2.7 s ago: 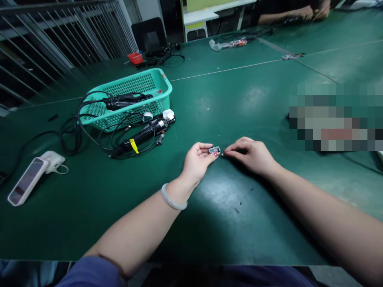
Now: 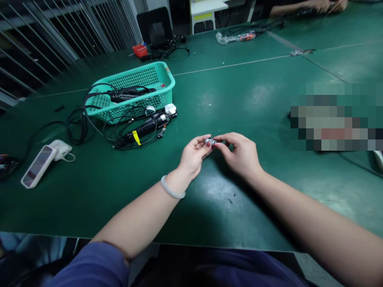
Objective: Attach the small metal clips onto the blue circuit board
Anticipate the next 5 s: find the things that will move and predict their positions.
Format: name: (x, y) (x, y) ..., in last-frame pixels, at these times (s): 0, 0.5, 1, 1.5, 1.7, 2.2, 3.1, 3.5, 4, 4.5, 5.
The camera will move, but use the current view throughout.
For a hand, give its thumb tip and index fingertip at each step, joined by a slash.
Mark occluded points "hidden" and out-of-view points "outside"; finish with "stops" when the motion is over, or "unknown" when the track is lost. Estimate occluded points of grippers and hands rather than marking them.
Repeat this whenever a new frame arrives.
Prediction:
small blue circuit board: (210, 141) (179, 152) (163, 160) (175, 155) (206, 143) (202, 142) (212, 149) (214, 150) (213, 148) (212, 149) (203, 143)
small silver metal clip: (214, 143) (190, 154) (171, 163) (189, 159) (197, 158) (223, 152) (223, 152) (223, 152) (223, 152) (223, 152) (214, 154)
left hand: (213, 144)/(209, 137) (177, 152)/(177, 147) (168, 162)/(167, 157) (179, 154)/(180, 151) (208, 143)/(211, 140) (202, 140)/(204, 137) (219, 155)/(215, 139) (218, 154)/(217, 140) (218, 154)/(217, 140) (220, 152)/(219, 141) (205, 143)/(204, 138)
right hand: (214, 143)/(212, 142) (240, 129)/(235, 129) (233, 133)/(228, 132) (231, 134)/(226, 133) (227, 141)/(223, 140) (218, 152)/(213, 148) (219, 147)/(218, 146) (219, 148)/(215, 145) (219, 149)/(216, 146) (219, 148)/(220, 145) (212, 159)/(213, 157)

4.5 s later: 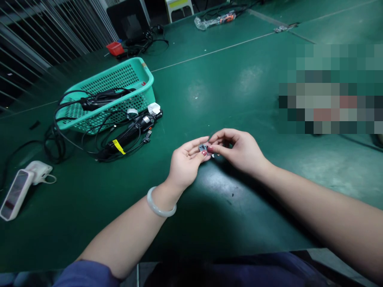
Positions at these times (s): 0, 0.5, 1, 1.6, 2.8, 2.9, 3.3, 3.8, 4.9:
small blue circuit board: (202, 148) (193, 142) (195, 141) (200, 145) (201, 145) (203, 146) (204, 150) (199, 144) (209, 154)
small silver metal clip: (212, 155) (205, 155) (207, 152) (207, 146) (209, 154) (209, 154) (209, 154) (209, 154) (217, 159)
left hand: (210, 151)/(209, 138) (194, 142)/(193, 136) (197, 141)/(194, 135) (207, 148)/(197, 141) (204, 147)/(198, 142) (209, 150)/(200, 143) (214, 154)/(202, 145) (202, 145)/(199, 140) (217, 155)/(213, 149)
right hand: (209, 146)/(210, 143) (205, 158)/(205, 155) (209, 154)/(206, 152) (209, 146)/(210, 147) (216, 152)/(217, 155) (218, 146)/(217, 149) (211, 147)/(212, 152) (224, 153)/(221, 149) (216, 151)/(215, 158)

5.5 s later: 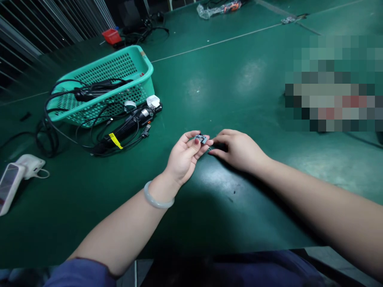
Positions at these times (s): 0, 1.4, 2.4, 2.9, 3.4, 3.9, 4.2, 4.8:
small blue circuit board: (201, 139) (206, 144) (150, 162) (147, 172) (194, 143) (202, 137) (197, 137) (209, 142)
small silver metal clip: hidden (211, 142) (173, 163) (156, 173) (178, 165) (200, 157) (200, 157) hidden
left hand: (200, 139)/(199, 134) (212, 147)/(208, 138) (151, 162)/(152, 154) (153, 174)/(150, 169) (198, 145)/(196, 141) (204, 137)/(202, 133) (199, 136)/(196, 131) (213, 142)/(209, 135)
right hand: (210, 150)/(208, 146) (215, 140)/(215, 143) (219, 134)/(216, 137) (220, 136)/(215, 138) (219, 138)/(214, 141) (206, 160)/(201, 153) (210, 152)/(206, 156) (214, 139)/(212, 138)

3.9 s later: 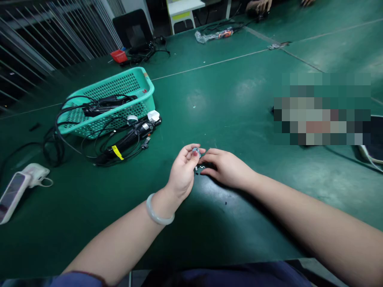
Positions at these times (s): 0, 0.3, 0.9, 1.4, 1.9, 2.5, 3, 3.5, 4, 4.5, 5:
small blue circuit board: (196, 151) (192, 150) (203, 156) (201, 156) (203, 157) (205, 162) (202, 160) (190, 149) (200, 155) (199, 155) (198, 154)
small silver metal clip: (196, 169) (196, 169) hidden hidden hidden hidden hidden (198, 170) (209, 150) (207, 155) (205, 159)
left hand: (198, 151)/(197, 148) (194, 150)/(191, 145) (206, 156)/(203, 149) (205, 156)/(202, 149) (207, 159)/(207, 150) (210, 164)/(206, 155) (207, 160)/(202, 153) (193, 149)/(186, 144) (206, 158)/(199, 149) (206, 158)/(198, 150) (202, 153)/(199, 145)
right hand: (201, 171)/(197, 165) (205, 164)/(201, 168) (207, 154)/(206, 153) (208, 154)/(207, 154) (211, 156)/(210, 159) (209, 157)/(211, 163) (205, 154)/(206, 158) (197, 170)/(195, 169) (210, 147)/(209, 151) (206, 152)/(208, 157) (252, 179)/(253, 180)

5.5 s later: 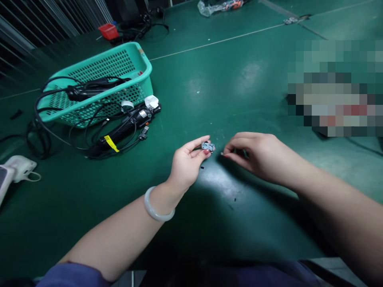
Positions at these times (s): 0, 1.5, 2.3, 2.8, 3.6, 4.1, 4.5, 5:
small blue circuit board: (208, 147) (201, 142) (204, 144) (209, 149) (210, 151) (203, 142) (200, 140) (206, 147)
tiny copper-tinted metal clip: (222, 154) (211, 157) hidden hidden hidden hidden hidden hidden
tiny black piece: (202, 167) (202, 167) (202, 167) (202, 167) (202, 167) (202, 167) (202, 166) (213, 146)
left hand: (213, 150)/(209, 137) (205, 144)/(202, 134) (210, 147)/(202, 138) (215, 153)/(208, 143) (220, 155)/(209, 145) (205, 144)/(201, 138) (203, 143)/(195, 137) (214, 150)/(201, 143)
right hand: (226, 153)/(226, 156) (220, 142)/(218, 145) (218, 147)/(215, 150) (220, 148)/(220, 150) (218, 148)/(216, 150) (221, 145)/(217, 147) (205, 163)/(206, 166) (220, 147)/(217, 150)

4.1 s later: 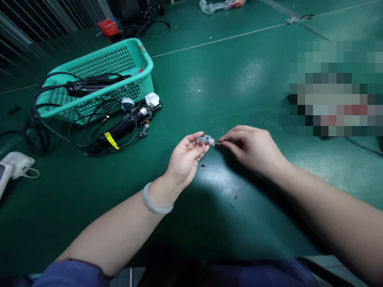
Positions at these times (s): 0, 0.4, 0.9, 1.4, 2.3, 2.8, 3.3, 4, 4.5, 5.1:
small blue circuit board: (204, 140) (201, 138) (207, 144) (209, 146) stops
tiny black piece: (203, 166) (203, 164) (214, 144) (215, 146) (217, 145) hidden hidden hidden hidden hidden
left hand: (206, 142)/(202, 135) (204, 141)/(196, 135) (215, 148)/(202, 141) (218, 151)/(205, 142) (222, 156)/(206, 146) (219, 152)/(205, 144) stops
right hand: (222, 143)/(218, 145) (206, 161)/(206, 164) (221, 145)/(218, 149) (219, 144)/(216, 146) (223, 142)/(220, 148) stops

